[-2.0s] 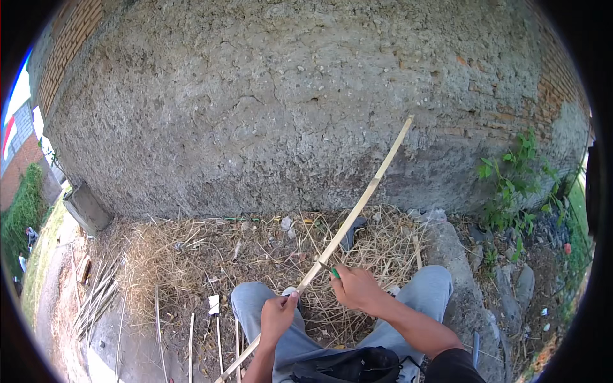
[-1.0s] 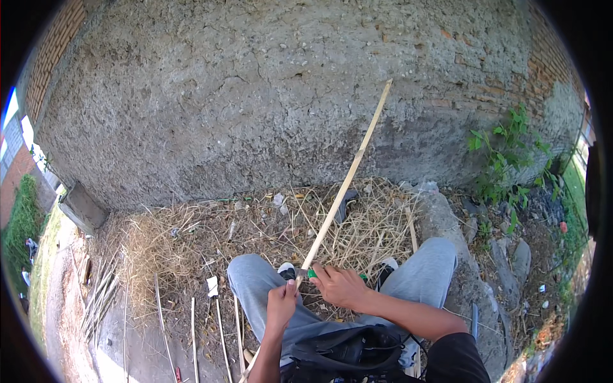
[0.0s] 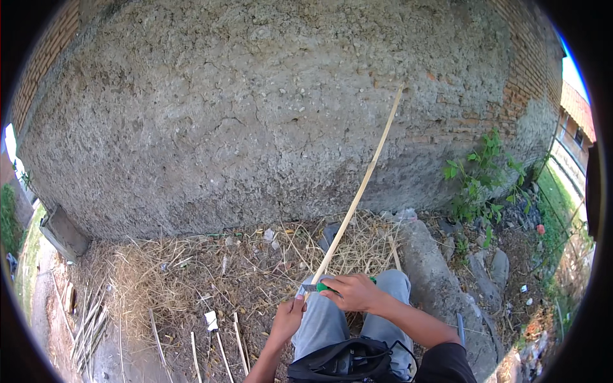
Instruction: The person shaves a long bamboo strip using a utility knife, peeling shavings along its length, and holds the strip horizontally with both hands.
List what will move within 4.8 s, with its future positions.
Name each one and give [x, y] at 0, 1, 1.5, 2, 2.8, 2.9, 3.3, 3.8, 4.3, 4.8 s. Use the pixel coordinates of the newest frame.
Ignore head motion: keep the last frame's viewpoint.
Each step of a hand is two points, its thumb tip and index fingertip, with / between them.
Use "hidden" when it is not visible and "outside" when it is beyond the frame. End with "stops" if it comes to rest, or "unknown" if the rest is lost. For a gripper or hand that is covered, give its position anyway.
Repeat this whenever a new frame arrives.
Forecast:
long bamboo strip: [342, 230] [346, 242] [341, 244] [344, 236] [360, 250] [356, 250] [344, 245] [362, 231] [352, 244] [350, 247]
green utility knife: [325, 286] [333, 299] [330, 304] [341, 280] [350, 299] [346, 301] [337, 299] [389, 241] [338, 303] [338, 307]
left hand: [299, 297]/[305, 313] [309, 311]/[313, 327] [307, 315]/[311, 329] [306, 317]/[311, 333] [320, 313]/[324, 328] [318, 314]/[321, 330] [309, 317]/[316, 332] [301, 325]/[306, 343] [313, 313]/[319, 329] [315, 314]/[319, 329]
right hand: [325, 293]/[326, 281] [333, 306]/[333, 294] [329, 310]/[332, 300] [343, 285]/[347, 277] [352, 303]/[352, 296] [347, 306]/[348, 297] [337, 304]/[339, 295] [385, 240]/[388, 238] [339, 308]/[340, 297] [338, 313]/[339, 301]

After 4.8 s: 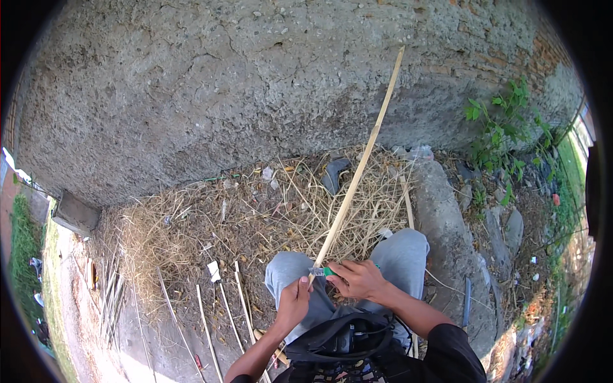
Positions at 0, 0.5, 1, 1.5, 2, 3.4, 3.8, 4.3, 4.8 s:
long bamboo strip: [349, 196] [354, 187] [356, 184] [351, 180] [432, 207] [329, 191] [337, 199] [342, 203] [326, 206]
green utility knife: [329, 272] [330, 270] [328, 269] [330, 256] [395, 206] [342, 194] [363, 165] [386, 151] [363, 157]
left hand: [303, 278]/[309, 293] [306, 278]/[311, 296] [304, 278]/[308, 295] [298, 284]/[304, 300] [291, 288]/[292, 307] [280, 293]/[286, 310] [283, 296]/[288, 311] [287, 297]/[288, 306] [266, 316]/[268, 320]
right hand: [329, 279]/[331, 265] [329, 276]/[332, 263] [328, 277]/[329, 264] [339, 252]/[342, 241] [387, 206]/[388, 200] [340, 203]/[344, 193] [362, 168]/[366, 161] [380, 150]/[381, 148] [362, 159]/[365, 157]

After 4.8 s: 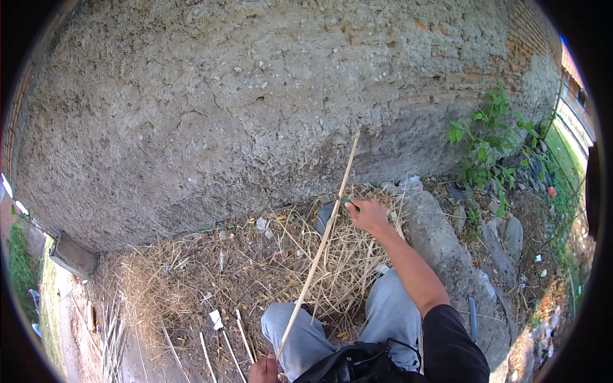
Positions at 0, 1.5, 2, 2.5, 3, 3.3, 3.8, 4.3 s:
long bamboo strip: [319, 254] [318, 296] [313, 289] [228, 264] [281, 269] [297, 282] [300, 277] [318, 260]
green utility knife: [351, 204] [386, 206] [391, 207] [411, 214] [358, 229] [357, 231] [374, 227] [399, 219]
left hand: [270, 360]/[273, 364] outside [200, 382]/outside [177, 377]/outside [219, 365]/[221, 376] [236, 366]/[229, 375] [237, 336]/[226, 334] [258, 305]/[248, 300]
right hand: [349, 206]/[352, 203] [384, 206]/[386, 206] [394, 204]/[397, 207] [404, 211]/[407, 222] [343, 214]/[339, 224] [343, 220]/[344, 226] [365, 210]/[370, 214] [403, 195]/[402, 198]

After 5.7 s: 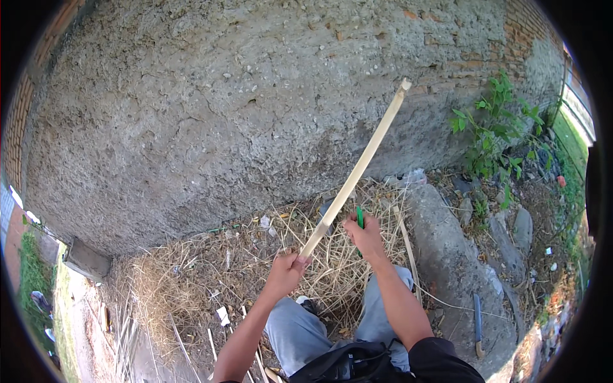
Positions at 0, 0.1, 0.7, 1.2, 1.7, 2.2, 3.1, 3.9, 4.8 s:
long bamboo strip: [323, 226] [321, 222] [308, 250] [309, 253] [308, 263] [308, 265] [308, 291] [302, 265] [314, 290]
green utility knife: [360, 220] [357, 226] [336, 246] [334, 248] [330, 252] [329, 251] [362, 212] [322, 267] [366, 211]
left hand: [301, 257]/[305, 263] [299, 261]/[306, 270] [296, 278]/[302, 287] [295, 277]/[303, 288] [300, 280]/[305, 293] [300, 283]/[304, 294] [276, 342]/[277, 354] [284, 299]/[290, 315] [283, 338]/[286, 355]
right hand: [345, 221]/[349, 225] [344, 228]/[350, 233] [338, 247]/[340, 246] [336, 249]/[338, 248] [335, 251]/[336, 252] [336, 250]/[336, 247] [365, 213]/[367, 214] [326, 268]/[325, 266] [368, 210]/[369, 212]

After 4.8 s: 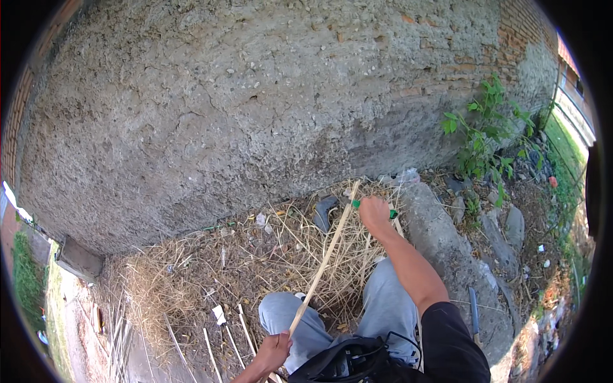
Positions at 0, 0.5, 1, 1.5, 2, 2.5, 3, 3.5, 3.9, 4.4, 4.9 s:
long bamboo strip: [315, 282] [303, 281] [280, 257] [300, 258] [300, 260] [302, 274] [315, 275] [312, 293] [300, 270] [323, 290] [301, 276]
green utility knife: [364, 206] [397, 194] [353, 226] [317, 264] [320, 254] [343, 235] [340, 233] [365, 205] [334, 256] [363, 217] [366, 223]
left hand: [285, 332]/[288, 350] [265, 352]/[267, 359] [270, 308]/[283, 320] [286, 292]/[292, 313] [289, 296]/[298, 316] [285, 302]/[288, 324] [299, 302]/[302, 322] [280, 339]/[283, 359] [281, 312]/[284, 335] [293, 331]/[296, 350] [274, 318]/[281, 340]
right hand: [366, 205]/[367, 207] [392, 202]/[396, 202] [349, 233]/[355, 232] [319, 263]/[321, 262] [330, 244]/[329, 242] [351, 239]/[351, 237] [342, 234]/[344, 236] [369, 207]/[370, 207] [339, 259]/[339, 256] [360, 223]/[361, 223] [348, 217]/[359, 218]

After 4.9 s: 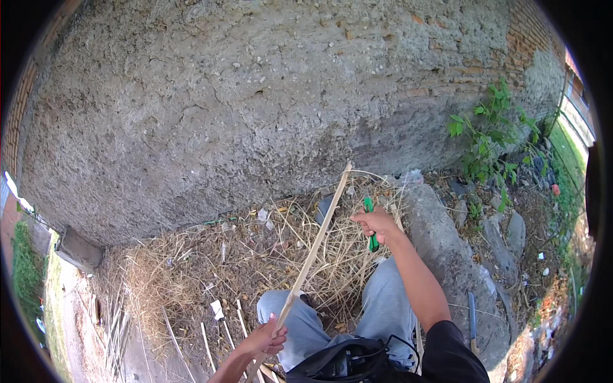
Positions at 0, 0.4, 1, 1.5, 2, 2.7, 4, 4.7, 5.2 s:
long bamboo strip: [303, 274] [294, 265] [298, 271] [300, 275] [259, 244] [313, 223] [308, 220] [309, 219] [312, 214]
green utility knife: [371, 223] [366, 206] [348, 187] [385, 167] [368, 213] [377, 211] [387, 211] [393, 211] [407, 209]
left hand: [274, 315]/[281, 337] [258, 316]/[266, 338] [259, 327]/[262, 347] [260, 325]/[263, 345] [244, 259]/[258, 274] [323, 228]/[311, 213] [302, 225]/[305, 219] [307, 227]/[301, 207] [274, 231]/[253, 209]
right hand: [352, 217]/[364, 217] [349, 210]/[353, 210] [353, 189]/[343, 183] [372, 168]/[371, 169] [348, 208]/[349, 212] [367, 193]/[365, 199] [386, 189]/[382, 193] [394, 189]/[390, 194] [410, 188]/[406, 192]

